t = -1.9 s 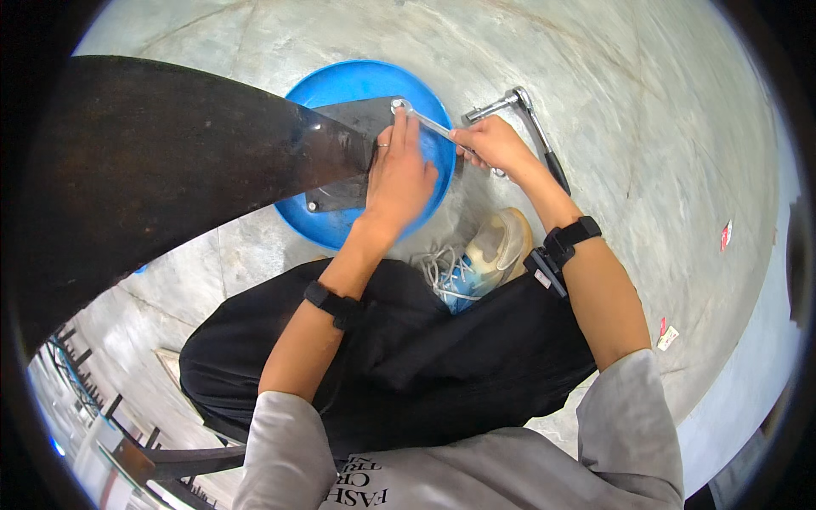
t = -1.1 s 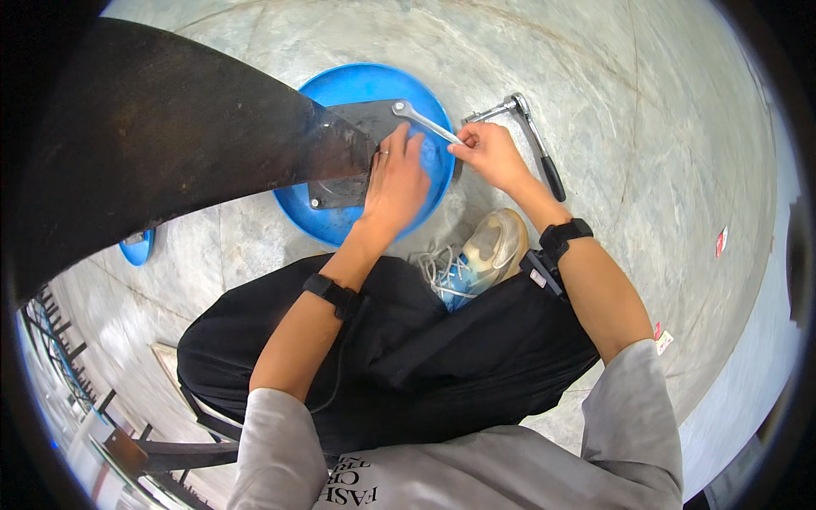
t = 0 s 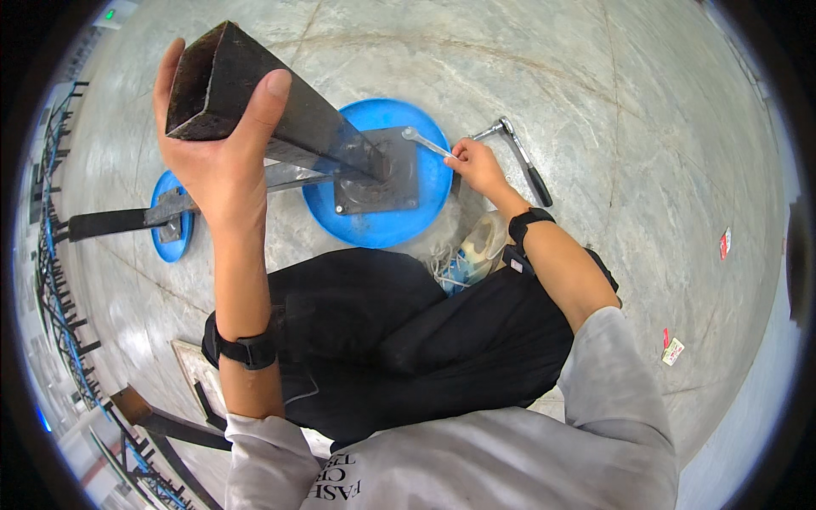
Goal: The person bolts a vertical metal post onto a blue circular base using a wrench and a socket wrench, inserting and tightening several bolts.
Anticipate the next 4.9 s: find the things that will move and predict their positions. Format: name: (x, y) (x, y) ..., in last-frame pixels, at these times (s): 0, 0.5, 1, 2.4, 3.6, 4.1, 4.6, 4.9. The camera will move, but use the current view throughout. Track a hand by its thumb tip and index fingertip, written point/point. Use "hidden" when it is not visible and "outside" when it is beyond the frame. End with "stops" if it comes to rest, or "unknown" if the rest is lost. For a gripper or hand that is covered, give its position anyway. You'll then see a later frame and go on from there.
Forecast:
silver combination wrench: (446, 154) (448, 155) (449, 159) (447, 119) (524, 290) (477, 250) (474, 143) (453, 145)
left hand: (291, 74)/(195, 48) (320, 130)/(275, 102) (335, 154)/(320, 152) (348, 160)/(326, 132) (429, 303)/(412, 337) (423, 247)/(409, 271) (330, 193)/(254, 172) (321, 151)/(277, 117)
right hand: (447, 163)/(457, 162) (444, 159)/(465, 169) (442, 167)/(463, 179) (454, 122)/(475, 109) (649, 238)/(591, 232) (532, 256)/(535, 248) (495, 147)/(513, 163) (470, 145)/(488, 161)

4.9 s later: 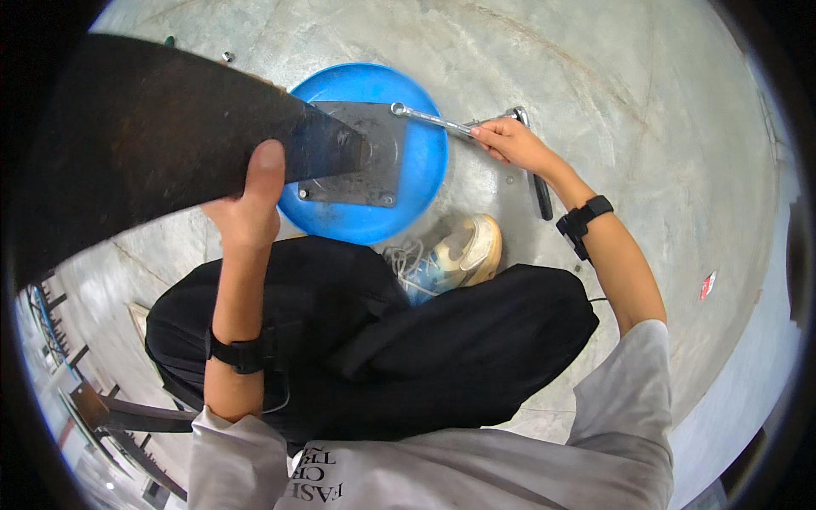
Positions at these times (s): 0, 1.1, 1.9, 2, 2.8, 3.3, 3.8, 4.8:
silver combination wrench: (453, 126) (454, 137) (454, 122) (456, 111) (454, 96) (481, 83) (462, 130) (444, 145)
left hand: (272, 136)/(224, 79) (269, 137)/(226, 79) (283, 138)/(247, 92) (289, 138)/(253, 93) (294, 144)/(268, 118) (306, 129)/(269, 106) (308, 128)/(260, 102) (307, 125)/(255, 99)
right hand: (473, 131)/(489, 152) (472, 146)/(485, 171) (474, 124)/(493, 143) (474, 112)/(496, 123) (474, 101)/(492, 93) (490, 103)/(499, 111) (484, 140)/(495, 150) (454, 157)/(463, 180)

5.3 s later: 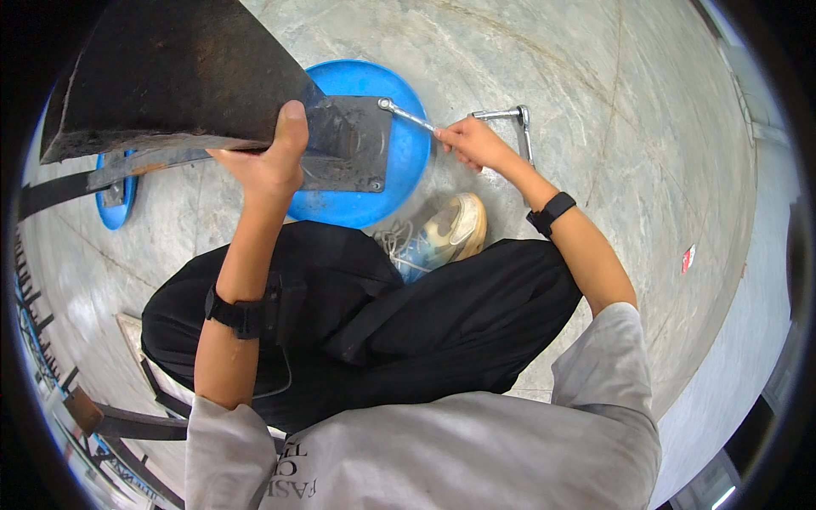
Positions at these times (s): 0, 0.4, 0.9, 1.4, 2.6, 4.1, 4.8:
silver combination wrench: (431, 127) (420, 79) (417, 72) (430, 112) (467, 95) (728, 278) (415, 119)
left hand: (300, 106)/(233, 85) (299, 115)/(254, 83) (309, 115)/(270, 85) (323, 84)/(299, 76) (318, 90)/(278, 75) (565, 450)/(567, 432) (549, 338)/(545, 311)
right hand: (437, 135)/(451, 153) (434, 64)/(463, 60) (432, 63)/(446, 51) (444, 115)/(445, 128) (458, 87)/(454, 101) (714, 296)/(701, 280) (433, 146)/(435, 138)

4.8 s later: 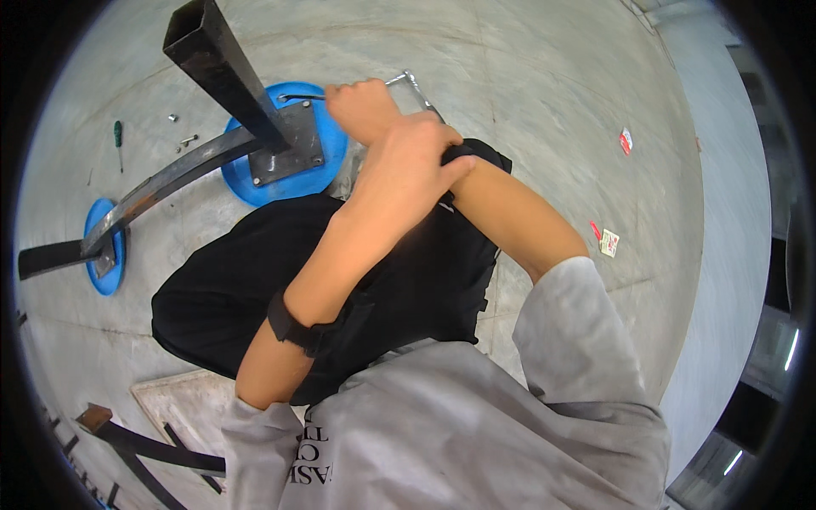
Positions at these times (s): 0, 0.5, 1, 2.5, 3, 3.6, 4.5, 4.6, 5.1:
silver combination wrench: (325, 97) (358, 100) (340, 96) (316, 78) (315, 45) (346, 104) (346, 104) (346, 100) (300, 83)
left hand: (464, 158)/(451, 146) (485, 154)/(485, 144) (231, 68)/(200, 69) (225, 78)/(197, 51) (237, 76)/(203, 61) (234, 77)/(209, 58) (227, 76)/(206, 59) (224, 77)/(203, 60) (237, 76)/(200, 57)
right hand: (344, 110)/(343, 104) (371, 99)/(374, 101) (350, 91)/(358, 97) (315, 74)/(317, 59) (334, 48)/(346, 52) (362, 101)/(366, 106) (360, 107)/(369, 114) (358, 102)/(369, 107) (313, 90)/(306, 87)

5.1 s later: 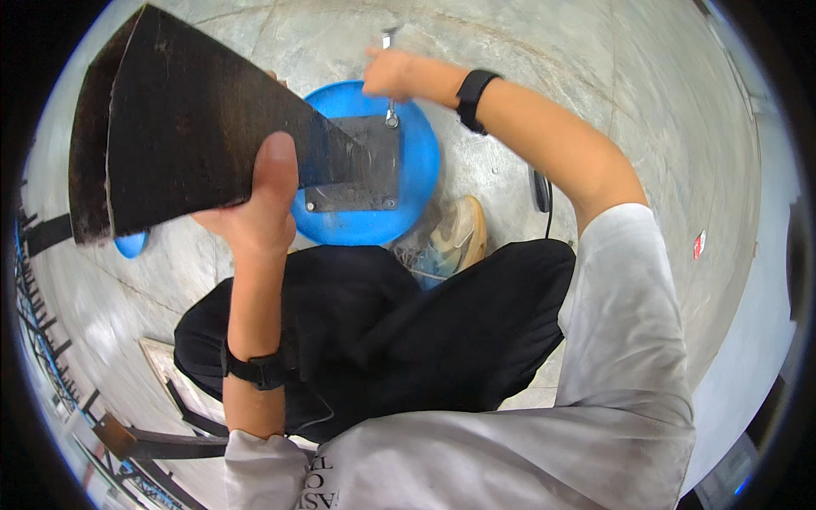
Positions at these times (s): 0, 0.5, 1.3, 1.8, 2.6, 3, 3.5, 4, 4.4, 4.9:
silver combination wrench: (389, 76) (430, 93) (435, 117) (436, 135) (439, 140) (439, 134) (427, 66) (442, 245) (362, 210) (355, 218)
left hand: (282, 126)/(216, 76) (276, 125)/(218, 76) (273, 118)/(236, 74) (268, 121)/(237, 75) (268, 121)/(235, 71) (271, 116)/(241, 72) (323, 127)/(256, 85) (285, 190)/(291, 184) (301, 197)/(304, 186) (311, 207)/(317, 176)
right hand: (403, 90)/(396, 83) (418, 104)/(413, 104) (406, 116)/(398, 104) (426, 133)/(420, 122) (420, 131)/(419, 132) (421, 118)/(437, 124) (423, 78)/(430, 67) (447, 256)/(447, 244) (356, 210)/(357, 214) (350, 214)/(353, 221)

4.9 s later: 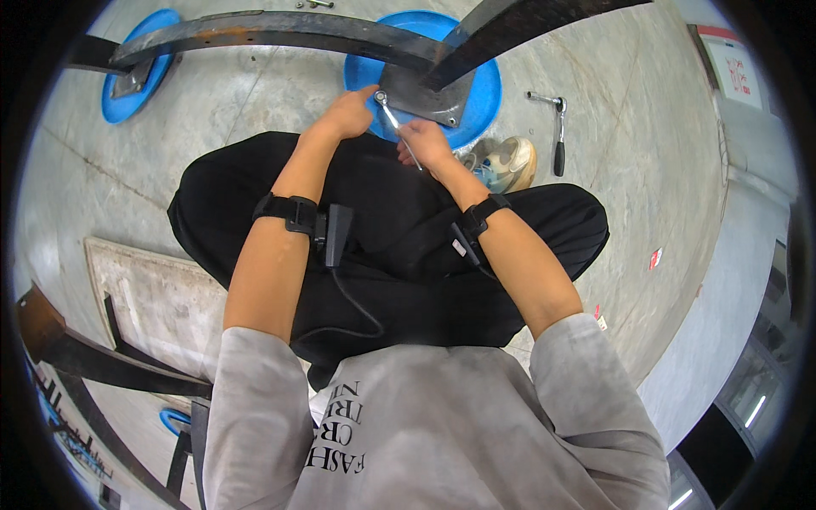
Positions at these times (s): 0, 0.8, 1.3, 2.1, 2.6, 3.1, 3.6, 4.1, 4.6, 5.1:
silver combination wrench: (402, 134) (396, 132) (397, 134) (398, 134) (397, 134) (395, 133) (394, 134) (396, 133) (395, 114) (403, 122)
left hand: (362, 110)/(375, 86) (549, 50)/outside (535, 36)/outside (532, 36)/(526, 5) (526, 39)/(520, 21) (536, 34)/(527, 10) (540, 33)/outside (538, 32)/(528, 12) (545, 45)/outside (557, 52)/outside
right hand: (399, 129)/(397, 137) (413, 168)/(438, 129) (410, 170)/(460, 131) (410, 173)/(466, 139) (409, 179)/(443, 155) (412, 176)/(438, 145) (417, 176)/(452, 138) (414, 171)/(421, 134) (396, 143)/(402, 142) (415, 150)/(421, 148)

